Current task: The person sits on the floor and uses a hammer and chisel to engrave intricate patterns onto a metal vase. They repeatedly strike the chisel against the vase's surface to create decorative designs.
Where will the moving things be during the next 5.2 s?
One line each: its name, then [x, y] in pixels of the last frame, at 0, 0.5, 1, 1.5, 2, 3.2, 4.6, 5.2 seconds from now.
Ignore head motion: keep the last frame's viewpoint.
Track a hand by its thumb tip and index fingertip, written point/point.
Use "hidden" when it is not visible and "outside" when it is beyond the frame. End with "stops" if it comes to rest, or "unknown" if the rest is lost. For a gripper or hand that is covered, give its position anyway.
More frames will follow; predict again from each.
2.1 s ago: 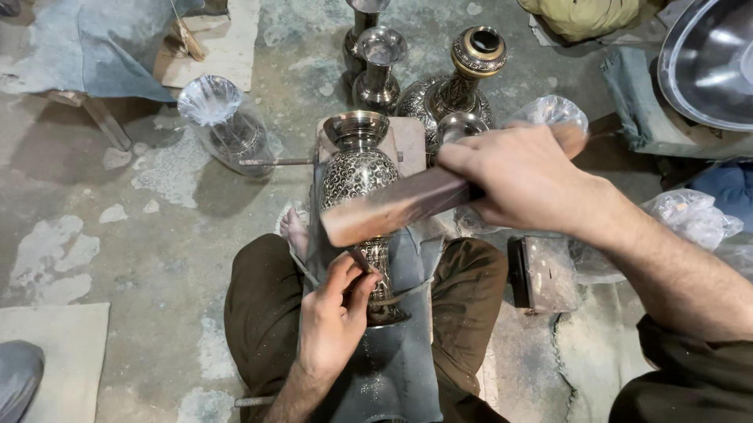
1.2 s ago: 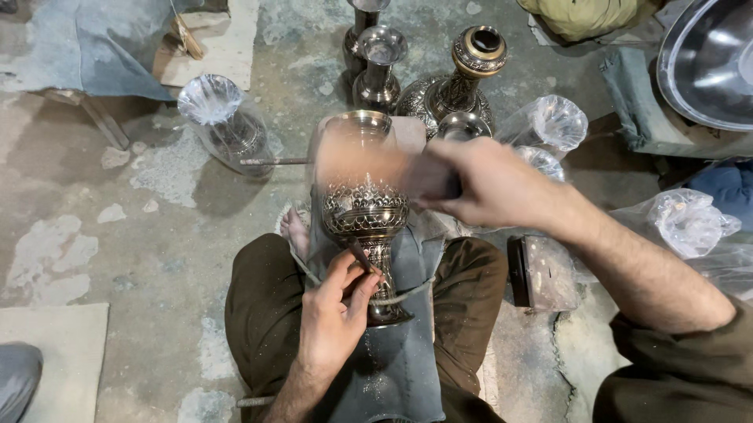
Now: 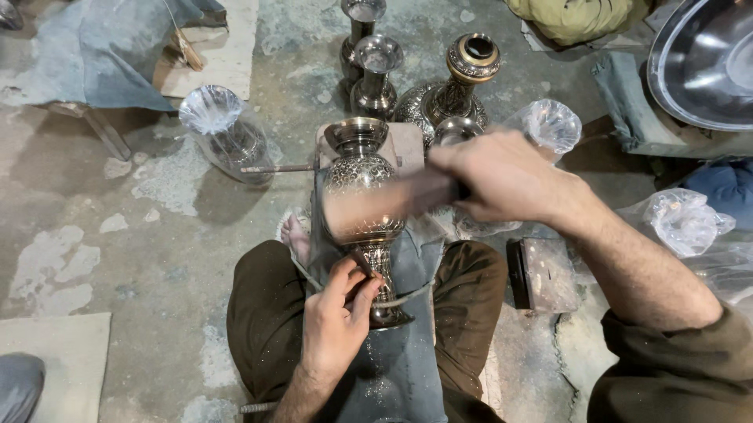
wooden mallet stick: [438, 188] [437, 187] [441, 178] [448, 148] [465, 172] [452, 209] [484, 175] [502, 181]
small metal chisel: [364, 263] [366, 260] [366, 253] [369, 247] [375, 243] [378, 225] [406, 217] [417, 217]
left hand: [378, 281]/[360, 259] [378, 276]/[362, 249] [379, 272]/[364, 247] [378, 268]/[368, 241] [382, 265]/[374, 239] [383, 250]/[385, 221] [401, 240]/[403, 216] [410, 238]/[414, 217]
right hand: [439, 202]/[432, 174] [446, 192]/[435, 163] [456, 193]/[443, 172] [453, 191]/[446, 165] [492, 191]/[475, 168] [449, 239]/[452, 203] [484, 204]/[479, 177] [503, 196]/[499, 169]

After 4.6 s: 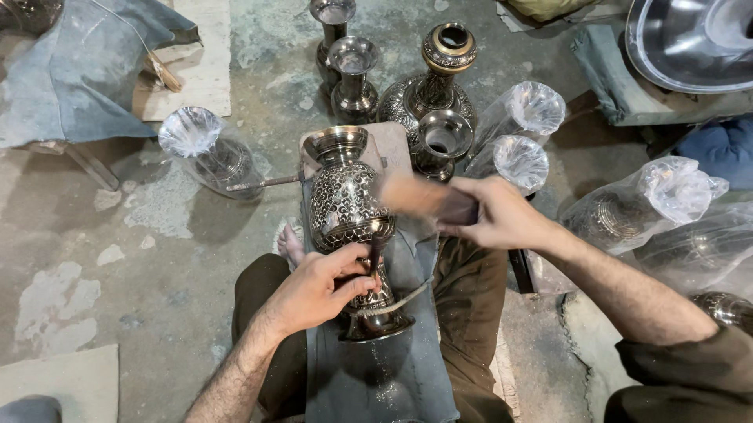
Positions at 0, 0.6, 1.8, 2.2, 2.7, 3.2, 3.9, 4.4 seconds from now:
wooden mallet stick: [449, 204] [465, 212] [464, 206] [451, 191] [453, 165] [454, 198] [467, 198] [471, 191]
small metal chisel: [374, 257] [385, 257] [395, 248] [386, 248] [390, 241] [395, 239] [403, 234] [409, 231]
left hand: [371, 283]/[372, 256] [379, 280]/[382, 257] [387, 269]/[389, 245] [386, 273]/[380, 245] [390, 267]/[383, 242] [395, 264]/[389, 239] [401, 259]/[398, 233] [404, 255]/[405, 231]
right hand: [452, 233]/[445, 206] [468, 226]/[461, 201] [466, 221]/[466, 204] [450, 209]/[450, 187] [438, 210]/[433, 186] [456, 214]/[452, 187] [469, 209]/[461, 186] [473, 208]/[470, 181]

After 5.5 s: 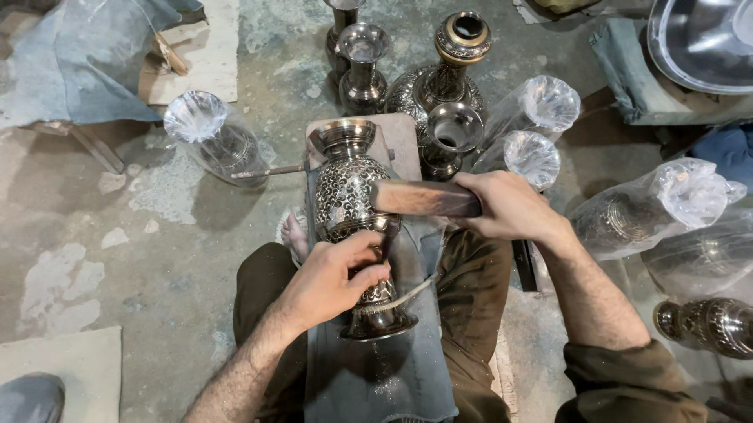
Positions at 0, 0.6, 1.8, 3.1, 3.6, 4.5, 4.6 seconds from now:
wooden mallet stick: [451, 200] [446, 173] [463, 194] [480, 190] [469, 239] [515, 232] [497, 243]
small metal chisel: [386, 244] [381, 243] [395, 234] [380, 220] [418, 243] [432, 239] [435, 239]
left hand: [383, 272]/[381, 241] [382, 264]/[375, 233] [393, 260]/[391, 232] [387, 248]/[387, 226] [405, 264]/[415, 242] [415, 259]/[427, 241] [417, 259]/[430, 240]
right hand: [459, 221]/[461, 195] [434, 209]/[444, 192] [464, 214]/[466, 192] [466, 229]/[471, 186] [468, 277]/[487, 217] [498, 279]/[517, 219] [493, 281]/[508, 222]

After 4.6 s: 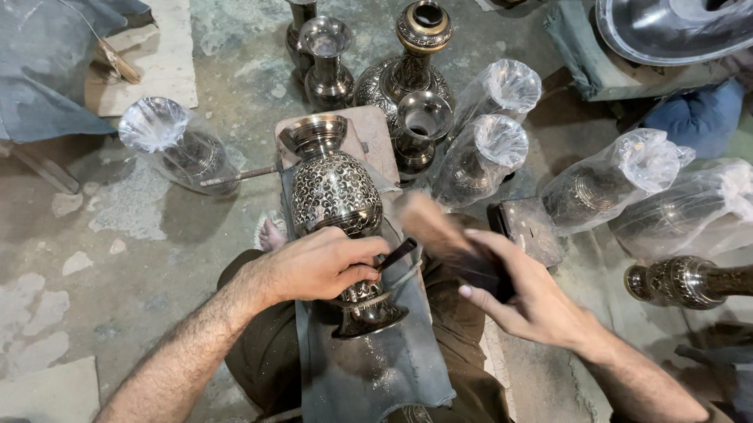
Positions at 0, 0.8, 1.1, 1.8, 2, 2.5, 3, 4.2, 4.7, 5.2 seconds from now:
wooden mallet stick: [461, 253] [467, 259] [484, 251] [461, 245] [452, 241] [496, 184] [470, 194] [475, 212] [470, 219] [434, 212]
small metal chisel: [395, 255] [400, 255] [404, 253] [400, 253] [400, 248] [387, 230] [391, 229] [402, 230] [404, 230] [400, 221]
left hand: [377, 280]/[390, 257] [382, 274]/[396, 258] [386, 271]/[401, 251] [382, 271]/[396, 250] [383, 265]/[397, 247] [374, 254]/[381, 232] [379, 255]/[383, 233] [383, 256]/[390, 235] [387, 255]/[394, 233] [387, 244]/[394, 218]
right hand: [461, 294]/[470, 230] [478, 300]/[493, 241] [481, 292]/[503, 232] [455, 274]/[470, 226] [452, 274]/[460, 222] [465, 239]/[480, 178] [461, 252]/[464, 189] [476, 265]/[478, 205] [476, 269]/[479, 209] [436, 251]/[444, 193]

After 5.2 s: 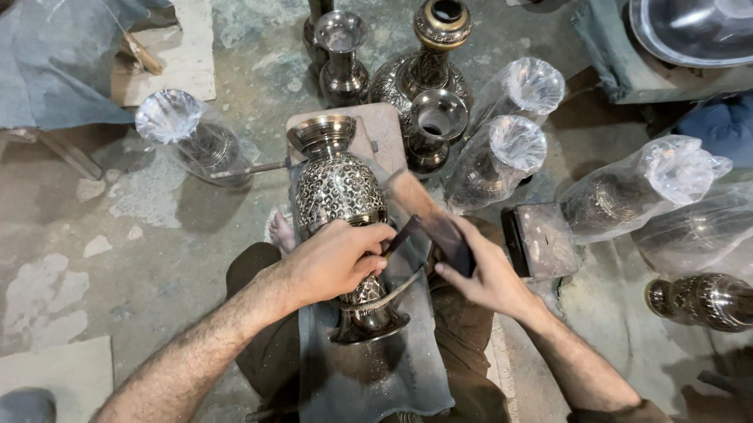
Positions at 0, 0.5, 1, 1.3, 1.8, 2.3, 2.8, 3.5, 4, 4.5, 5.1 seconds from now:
wooden mallet stick: [438, 228] [456, 218] [449, 202] [472, 186] [453, 210] [474, 203] [490, 196] [476, 194] [433, 214] [443, 187] [444, 189]
small metal chisel: [400, 239] [399, 237] [389, 228] [389, 229] [391, 230] [395, 233] [398, 233] [396, 227] [365, 234] [353, 249] [350, 257]
left hand: [384, 263]/[394, 235] [379, 262]/[388, 239] [377, 257]/[381, 236] [376, 254]/[380, 232] [376, 258]/[383, 236] [374, 258]/[386, 237] [380, 260]/[387, 235] [380, 254]/[383, 240] [365, 255]/[363, 231] [357, 264]/[346, 238] [355, 269]/[344, 246]
right hand: [438, 270]/[450, 208] [454, 252]/[464, 203] [434, 241]/[445, 211] [441, 227]/[450, 197] [449, 227]/[461, 211] [458, 221]/[471, 208] [466, 227]/[478, 209] [443, 230]/[454, 202] [439, 248]/[449, 215] [452, 197]/[444, 173] [451, 203]/[439, 177]

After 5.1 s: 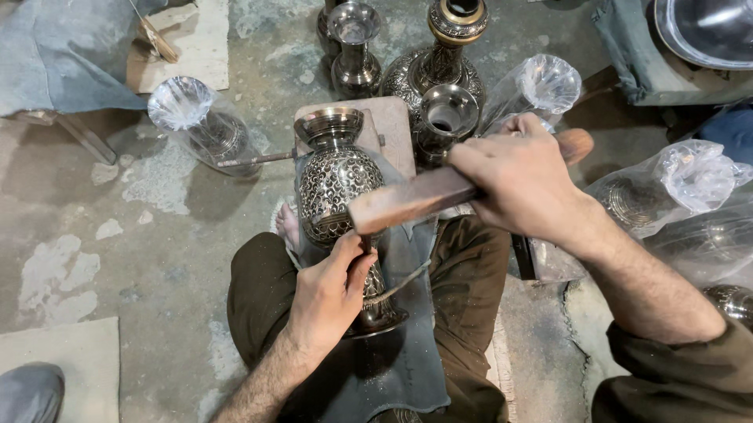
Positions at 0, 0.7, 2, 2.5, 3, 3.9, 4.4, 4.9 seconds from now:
wooden mallet stick: [461, 183] [460, 182] [459, 190] [458, 187] [466, 195] [454, 187] [459, 193] [458, 162]
left hand: [371, 258]/[361, 235] [372, 260]/[362, 234] [373, 265]/[366, 240] [370, 268]/[362, 243] [369, 272]/[360, 247] [369, 273]/[360, 246] [374, 273]/[365, 243] [378, 273]/[371, 245]
right hand: [468, 198]/[457, 172] [472, 195]/[467, 173] [468, 203]/[464, 179] [471, 203]/[456, 176] [475, 212]/[467, 182] [456, 206]/[447, 180] [455, 201]/[455, 179] [470, 206]/[461, 186]

